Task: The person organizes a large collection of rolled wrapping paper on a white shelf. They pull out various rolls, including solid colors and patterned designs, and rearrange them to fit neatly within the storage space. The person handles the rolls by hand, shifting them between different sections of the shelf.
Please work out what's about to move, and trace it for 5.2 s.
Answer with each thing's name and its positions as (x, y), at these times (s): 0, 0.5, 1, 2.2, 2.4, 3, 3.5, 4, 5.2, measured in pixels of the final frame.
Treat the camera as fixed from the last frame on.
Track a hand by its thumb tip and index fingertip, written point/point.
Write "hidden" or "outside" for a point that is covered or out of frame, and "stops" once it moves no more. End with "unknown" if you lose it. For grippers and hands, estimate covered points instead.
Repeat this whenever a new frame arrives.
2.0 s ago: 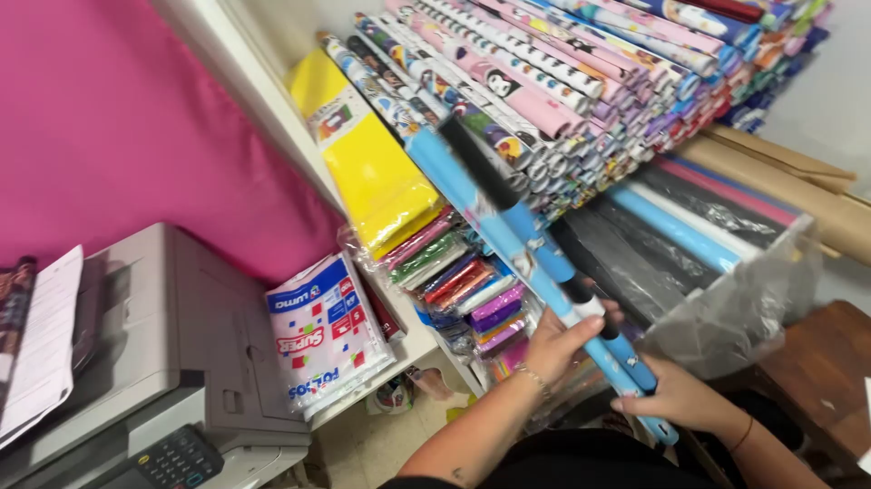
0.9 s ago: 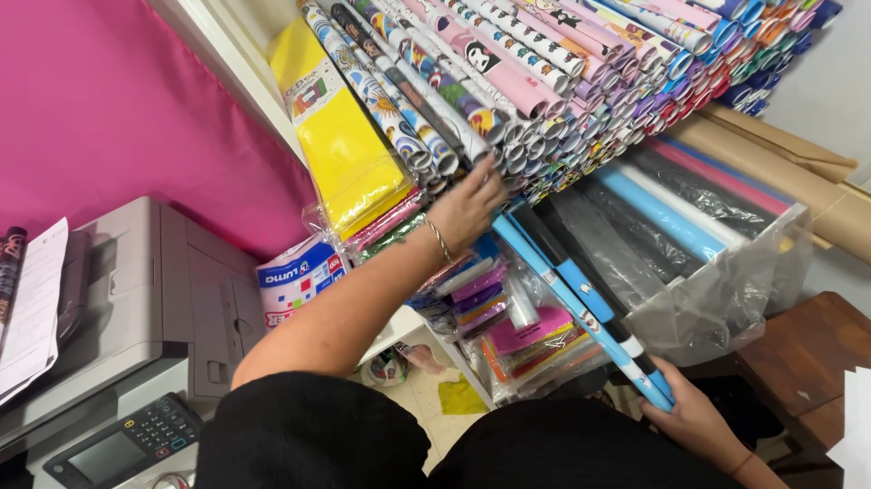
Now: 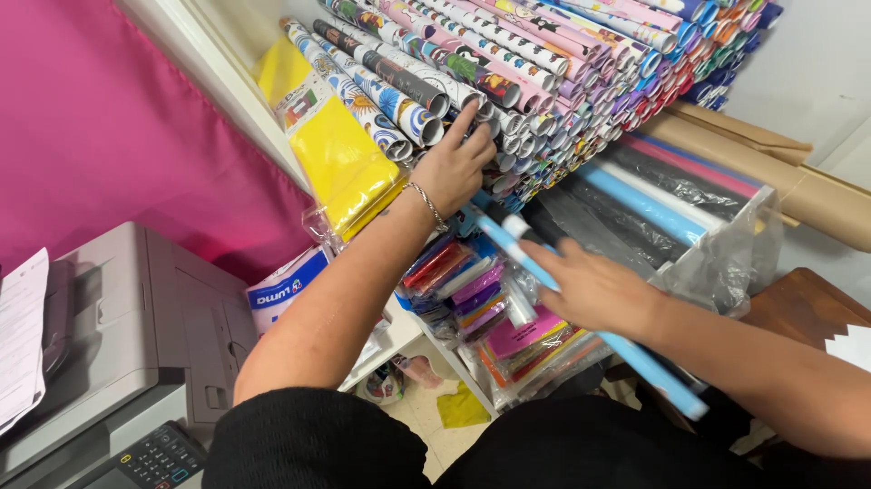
bunch of light blue and black paper rolls: (565, 292) (499, 263) (483, 234) hidden hidden hidden hidden hidden hidden
pink paper roll with black cartoon characters: (455, 58) (455, 58) (455, 58) (455, 58) (455, 58) (455, 58) (455, 58) (455, 58) (467, 24)
left hand: (482, 154)/(485, 149) (467, 174)/(467, 160) (488, 162)/(488, 142) (497, 195)/(499, 181) (542, 341)/(544, 333) (498, 284)/(495, 232) (487, 284)/(502, 238) (545, 307)/(530, 272) (524, 110)/(493, 111)
right hand: (543, 292)/(522, 243) (457, 256)/(456, 218) (455, 217)/(456, 196) (450, 231)/(456, 221) (503, 283)/(493, 253) (546, 328)/(547, 324) (569, 307)/(565, 305) (664, 83)/(668, 74) (635, 39)/(639, 19)

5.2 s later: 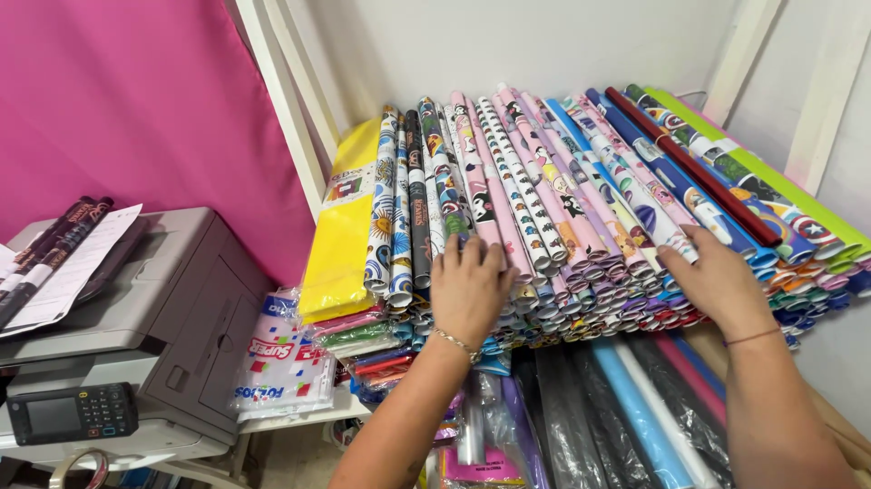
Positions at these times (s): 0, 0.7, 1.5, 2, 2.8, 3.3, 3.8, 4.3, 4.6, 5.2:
white pastel cartoon paper roll: (629, 187) (571, 147) (550, 168) (553, 174) (553, 178) (511, 160) hidden hidden hidden hidden
white paper roll with small colorful figures: (523, 179) (513, 162) (523, 177) (525, 192) (508, 166) (502, 174) (516, 177) (539, 177) (531, 172) (531, 172)
white paper roll with black motifs: (509, 187) (509, 187) (495, 151) (496, 154) (481, 165) (479, 162) (470, 183) stops
pink princess paper roll: (554, 177) (554, 177) (554, 177) (554, 177) (554, 177) (543, 162) (553, 165) (566, 173) stops
left hand: (518, 267)/(495, 254) (554, 274)/(556, 219) (516, 228)/(512, 220) (526, 233)/(518, 223) (512, 232)/(522, 214) (489, 235)/(490, 205) (547, 294)/(546, 235) (573, 349)/(558, 251) (555, 306)/(550, 237) (595, 386)/(584, 353)
right hand: (661, 248)/(683, 228) (610, 232)/(615, 196) (587, 239)/(590, 211) (590, 241)/(593, 215) (592, 246)/(593, 222) (525, 257)/(516, 232) (545, 249)/(539, 238) (572, 263)/(582, 215) (610, 239)/(602, 228) (675, 234)/(696, 190)

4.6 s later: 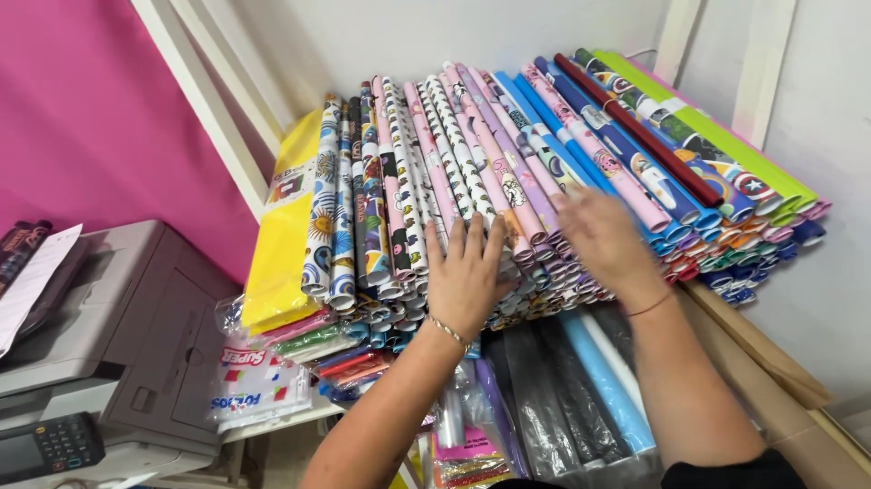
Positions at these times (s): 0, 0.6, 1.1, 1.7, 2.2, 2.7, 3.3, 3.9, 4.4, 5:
pink lettered cartoon paper roll: (593, 145) (581, 132) (423, 172) stops
navy cartoon paper roll: (618, 140) (599, 128) (436, 163) (432, 163) (442, 163) stops
white paper roll with small colorful figures: (465, 156) (465, 156) (465, 156) (465, 156) (449, 155) (488, 128) (469, 149) (477, 165) stops
white paper roll with black motifs: (414, 166) (414, 166) (414, 166) (414, 166) (398, 152) (407, 174) stops
blue rainbow space paper roll: (691, 158) (691, 158) (691, 158) (691, 158) (691, 158) (691, 158) (691, 158) (682, 134) (675, 117) (685, 100)
green superhero paper roll: (676, 128) (676, 128) (676, 128) (676, 128) (676, 128) (676, 128) (676, 128) (676, 128) (671, 102) (671, 111)
left hand: (511, 286)/(498, 218) (549, 366)/(537, 334) (477, 326)/(455, 299) (433, 256)/(427, 235) (418, 218)/(421, 199) (524, 274)/(523, 231) (485, 241)/(458, 218) (537, 291)/(530, 255) (616, 350)/(611, 329) (590, 369)/(578, 362)
right hand: (557, 214)/(550, 203) (624, 202)/(644, 153) (442, 217)/(457, 186) (460, 261)/(447, 231) (486, 227)/(478, 208) (512, 185)/(515, 165) (497, 218)/(494, 189) (648, 199)/(643, 173) (739, 179)/(732, 138) (769, 150)/(782, 133)

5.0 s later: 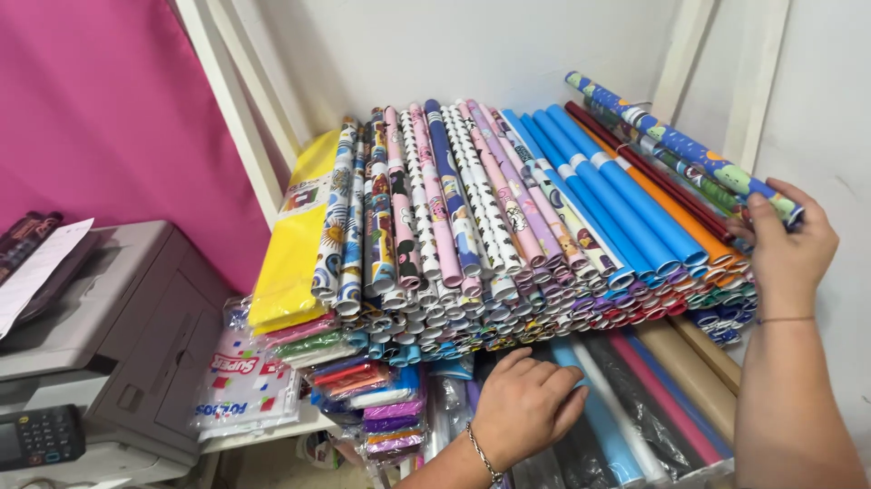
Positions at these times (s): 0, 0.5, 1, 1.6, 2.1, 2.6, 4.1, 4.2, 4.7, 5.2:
navy cartoon paper roll: (453, 187) (453, 187) (453, 187) (453, 187) (453, 187) (453, 187) (494, 162) (492, 149) (520, 155) (586, 191)
white paper roll with small colorful figures: (483, 187) (483, 187) (483, 187) (483, 187) (483, 187) (483, 187) (515, 146) (530, 158) (543, 154) (577, 162)
blue rainbow space paper roll: (680, 147) (414, 174) (315, 227) (340, 210) (347, 216) (354, 191) (387, 199) stops
green superhero paper roll: (667, 156) (440, 159) (369, 199) (432, 188) (373, 198) (497, 178) hidden hidden hidden hidden
white and blue sun-print paper roll: (336, 209) (336, 209) (336, 209) (324, 192) (329, 197) (340, 193) (564, 154) (585, 160) (598, 164) (600, 164)
pink princess paper roll: (504, 190) (504, 190) (504, 190) (504, 190) (504, 190) hidden (582, 156) (605, 169) hidden hidden
left hand: (584, 389)/(573, 383) (424, 320)/(408, 307) (373, 299)/(359, 246) (383, 306)/(368, 249) (402, 321)/(376, 243) (423, 310)/(400, 254) (595, 260)/(565, 209) (619, 256)/(581, 206) (557, 207)/(557, 201) (605, 222)/(584, 202)
right hand: (755, 197)/(767, 183) (491, 266)/(495, 240) (413, 272)/(408, 246) (458, 274)/(458, 249) (417, 286)/(413, 263) (570, 251)/(586, 238) (613, 237)/(623, 210) (633, 236)/(645, 207) (595, 223)/(600, 201) (639, 252)/(625, 234)

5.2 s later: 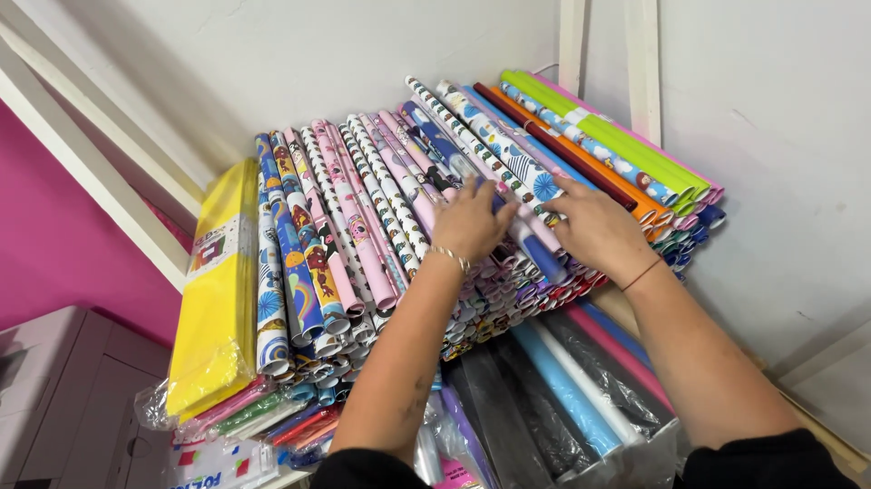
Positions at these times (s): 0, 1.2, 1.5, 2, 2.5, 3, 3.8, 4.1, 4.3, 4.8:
pink lettered cartoon paper roll: (354, 212) (354, 212) (349, 188) hidden hidden hidden hidden hidden hidden hidden
navy cartoon paper roll: (479, 187) (429, 181) stops
white paper roll with black motifs: (336, 215) (336, 215) (332, 207) (322, 190) (320, 209) (320, 209) (310, 214) (332, 220) (337, 223) (342, 218)
blue rainbow space paper roll: (290, 238) (276, 208) (291, 211) (401, 166) (423, 179) (420, 179) (421, 179) (415, 185) stops
pink paper roll with black cartoon characters: (323, 221) (321, 206) (327, 196) (431, 174) (461, 167) (460, 168) (449, 173) hidden hidden hidden
left hand: (520, 204)/(498, 186) (377, 273)/(327, 245) (386, 253)/(332, 223) (455, 229)/(437, 197) (502, 234)/(478, 212) (547, 261)/(505, 219) (373, 287)/(353, 287) (409, 311)/(390, 286) (425, 313)/(389, 276) (439, 320)/(385, 275)
right hand: (560, 224)/(545, 208) (388, 288)/(400, 258) (359, 252)/(376, 226) (473, 245)/(457, 196) (520, 225)/(500, 192) (523, 214)/(518, 201) (457, 257)/(464, 222) (447, 263)/(457, 227) (452, 261)/(453, 224) (515, 249)/(541, 196)

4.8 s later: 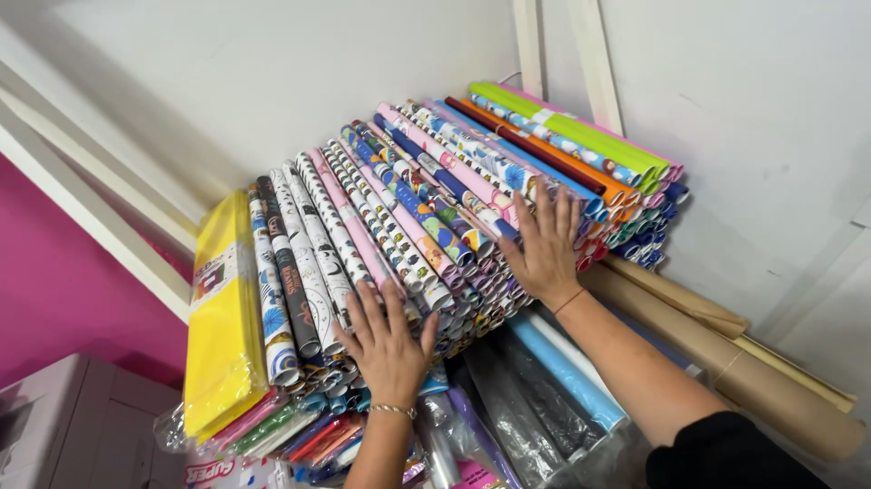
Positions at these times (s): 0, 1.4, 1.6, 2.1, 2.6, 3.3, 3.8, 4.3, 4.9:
light blue cloud-print paper roll: (555, 139) (416, 166) (442, 178) stops
dark red glossy paper roll: (525, 144) (525, 144) (525, 144) (514, 143) (528, 140) (309, 248) (278, 250) (300, 255) (300, 255)
left hand: (440, 317)/(383, 280) (465, 393)/(461, 382) (475, 388)/(472, 379) (496, 383)/(493, 378) (496, 389)/(492, 385) (384, 449)/(379, 445) outside (386, 473)/(388, 465) (504, 431)/(503, 425)
right hand: (502, 241)/(520, 190) (444, 231)/(454, 209) (494, 190)/(490, 198) (565, 176)/(573, 177) (569, 176)/(580, 167) (375, 317)/(364, 276) (307, 330)/(313, 313) (411, 321)/(408, 291) (544, 247)/(578, 213)

